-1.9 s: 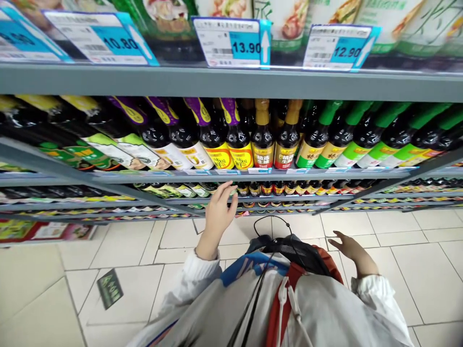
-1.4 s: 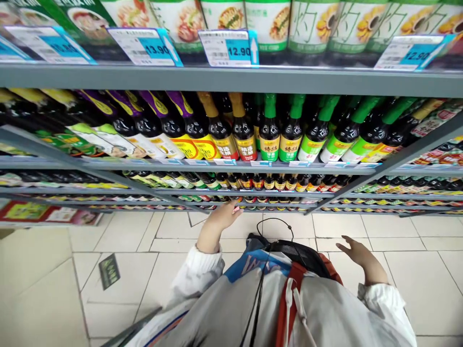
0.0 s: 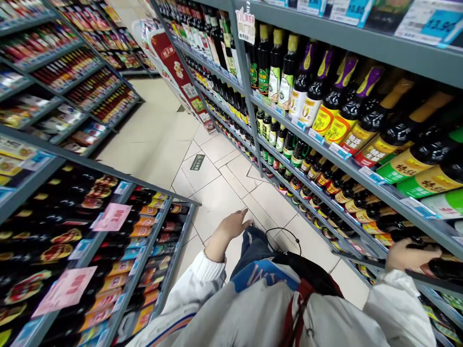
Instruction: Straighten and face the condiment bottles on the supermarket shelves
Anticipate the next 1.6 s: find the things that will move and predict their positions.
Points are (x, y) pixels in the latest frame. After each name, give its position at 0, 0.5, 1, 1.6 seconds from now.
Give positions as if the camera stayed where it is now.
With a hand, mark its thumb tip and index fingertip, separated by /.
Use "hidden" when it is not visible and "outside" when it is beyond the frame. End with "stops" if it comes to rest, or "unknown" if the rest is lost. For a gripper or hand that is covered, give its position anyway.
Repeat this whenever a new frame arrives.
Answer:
left hand: (251, 220)/(248, 209) (204, 175)/(204, 170) (203, 166)/(203, 163) (217, 153)/(216, 152)

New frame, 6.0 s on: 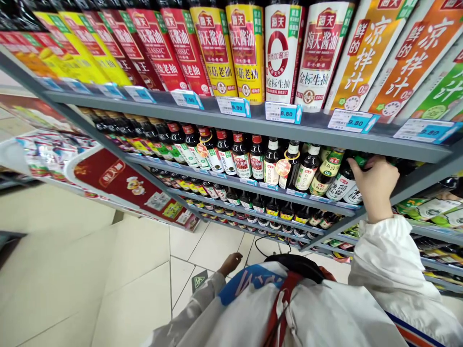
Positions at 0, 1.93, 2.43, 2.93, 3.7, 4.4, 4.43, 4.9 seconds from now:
gold-capped bottle with yellow-green label: (326, 173) (291, 217) (277, 239) (295, 218) (319, 188) (333, 172) (333, 173) (332, 166)
green-capped bottle with white label: (357, 192) (357, 192) (357, 192) (357, 192) (362, 188) (377, 180) stops
left hand: (251, 247)/(249, 244) (305, 224)/(293, 219) (288, 257)/(273, 245) unknown
right hand: (350, 162)/(363, 167) (341, 160)/(346, 153) unknown

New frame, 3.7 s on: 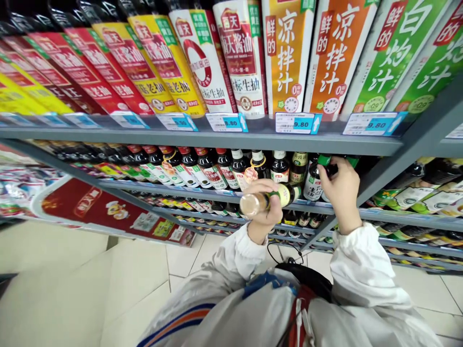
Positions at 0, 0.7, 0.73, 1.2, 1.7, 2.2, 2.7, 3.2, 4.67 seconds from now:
gold-capped bottle with yellow-green label: (276, 197) (302, 173) (302, 174) (301, 166) (302, 165) (300, 162) (300, 164) (291, 168) (291, 168)
green-capped bottle with white label: (334, 185) (342, 177) (342, 177) (342, 177) (342, 177) (332, 182) (337, 175) stops
white-capped dark bottle with cream label: (280, 169) (280, 169) (280, 169) (280, 169) (280, 169) (280, 169) (280, 169) (280, 169) (272, 174)
left hand: (277, 195)/(270, 191) (313, 161)/(301, 164) (312, 160)/(301, 163) (312, 156)/(297, 149) (313, 156)/(296, 149) (313, 157)/(297, 150) (313, 160)/(297, 149) (281, 204)/(285, 194) (213, 217)/(217, 210)
right hand: (319, 164)/(328, 161) (364, 173)/(372, 154) (375, 173)/(384, 154) (391, 176)/(401, 166) (347, 174)/(351, 157) (314, 165)/(327, 162) (334, 190)/(357, 154) (330, 176)/(366, 154) (257, 160)/(270, 151)

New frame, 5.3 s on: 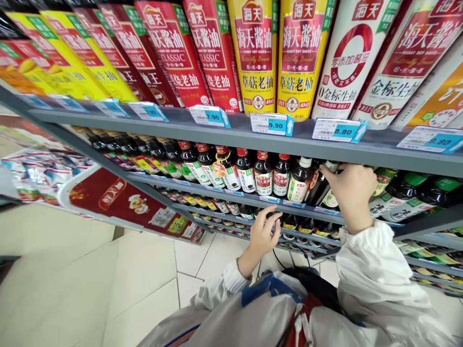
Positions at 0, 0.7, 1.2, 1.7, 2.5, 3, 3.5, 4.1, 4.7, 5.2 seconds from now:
white-capped dark bottle with cream label: (336, 192) (338, 191) (338, 192) (337, 191) (340, 188) stops
white-capped dark bottle with orange neck tag: (320, 184) (320, 185) (320, 185) (319, 186) (319, 188) (319, 189) (313, 196) (312, 197) (297, 192) (297, 192)
left hand: (277, 222)/(282, 214) (314, 164)/(305, 156) (310, 163)/(309, 154) (309, 167)/(312, 161) (315, 164)/(301, 155) (290, 155)/(291, 149) unknown
right hand: (323, 166)/(336, 173) (324, 165)/(330, 172) (322, 165)/(329, 169) (322, 165)/(327, 166) unknown

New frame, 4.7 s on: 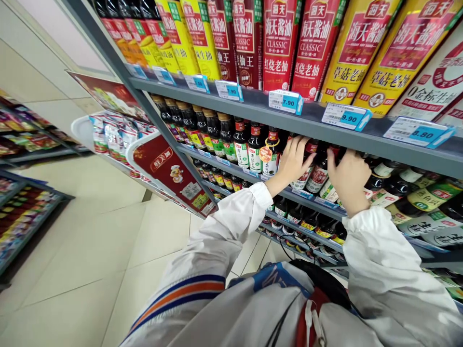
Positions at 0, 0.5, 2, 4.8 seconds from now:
left hand: (315, 153)/(309, 139) (318, 159)/(308, 136) (299, 136)/(293, 137) (217, 187)/(223, 179)
right hand: (330, 151)/(344, 154) (325, 149)/(332, 155) (326, 212)/(336, 201) unknown

